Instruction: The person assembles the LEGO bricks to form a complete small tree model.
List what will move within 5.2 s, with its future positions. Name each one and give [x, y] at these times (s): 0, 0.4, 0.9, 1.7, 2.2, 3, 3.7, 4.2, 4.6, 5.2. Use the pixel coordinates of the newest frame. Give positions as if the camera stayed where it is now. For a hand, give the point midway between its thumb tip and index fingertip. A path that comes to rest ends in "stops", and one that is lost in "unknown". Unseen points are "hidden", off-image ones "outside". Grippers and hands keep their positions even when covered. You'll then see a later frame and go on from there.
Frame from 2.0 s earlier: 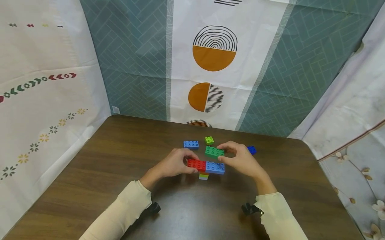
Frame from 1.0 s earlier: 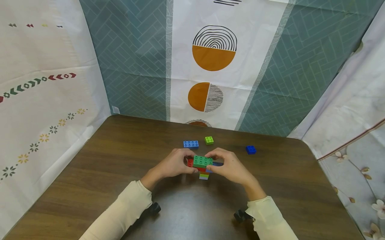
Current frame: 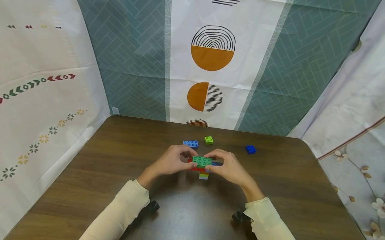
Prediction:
right hand: [203, 163] [203, 163] [203, 164] [203, 164] [203, 164] [207, 160] [238, 142] [251, 143] [252, 148] [251, 150]

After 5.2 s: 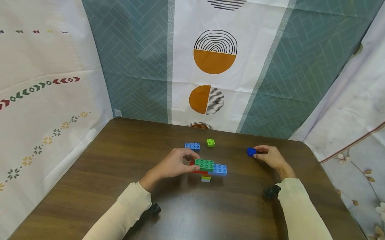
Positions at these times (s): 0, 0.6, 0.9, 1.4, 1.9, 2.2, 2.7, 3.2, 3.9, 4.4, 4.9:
dark blue 2x2 LEGO brick: [251, 152] [247, 151] [239, 153] [230, 157] [222, 162] [219, 166] stops
right hand: [252, 152] [248, 152] [241, 154] [232, 158] [223, 164] [220, 167] [219, 168] stops

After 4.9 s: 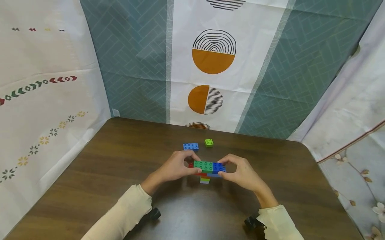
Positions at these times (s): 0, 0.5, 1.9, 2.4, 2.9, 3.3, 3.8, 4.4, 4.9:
light blue 2x4 LEGO brick: [191, 147] [191, 147] [191, 147] [191, 147] [199, 146] [207, 158] [207, 162] stops
left hand: [199, 168] [197, 158] [185, 147] [186, 147] [192, 147] [199, 158] [201, 163] stops

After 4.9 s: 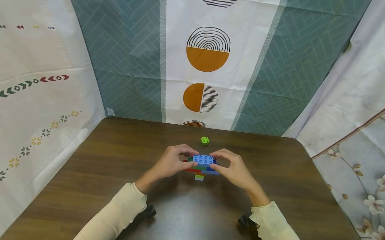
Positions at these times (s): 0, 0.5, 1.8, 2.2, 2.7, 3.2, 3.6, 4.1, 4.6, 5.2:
right hand: [208, 162] [208, 162] [207, 163] [207, 163] [213, 147] [215, 135] [213, 135] [210, 137] [206, 140] [212, 140]

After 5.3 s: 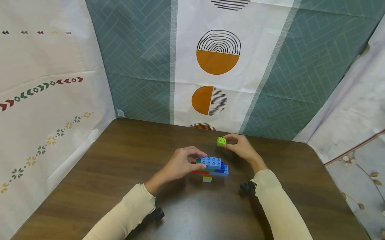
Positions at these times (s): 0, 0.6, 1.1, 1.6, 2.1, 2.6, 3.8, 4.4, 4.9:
green 2x4 LEGO brick: [205, 169] [204, 166] [204, 166] [204, 167] [204, 167] [204, 167] [204, 167] [208, 158] [209, 154]
dark blue 2x2 LEGO brick: [221, 169] [219, 165] [219, 167] [217, 168] [217, 168] [217, 168] [217, 168] [220, 155] [219, 154]
light blue 2x4 LEGO brick: [211, 162] [209, 159] [209, 160] [209, 163] [209, 163] [209, 163] [209, 163] [210, 152] [210, 148]
lime green 2x2 LEGO brick: [221, 142] [223, 143] [215, 153] [211, 156] [211, 156] [211, 156] [211, 157] [210, 145] [211, 143]
LEGO tree base with trunk and red and blue bricks: [208, 174] [207, 172] [207, 172] [206, 172] [206, 172] [206, 172] [206, 172] [208, 166] [209, 165]
left hand: [204, 162] [203, 159] [203, 159] [203, 159] [204, 159] [208, 156] [207, 156] [206, 147] [206, 146]
right hand: [221, 142] [224, 144] [215, 154] [211, 157] [211, 158] [210, 158] [210, 158] [213, 150] [213, 148]

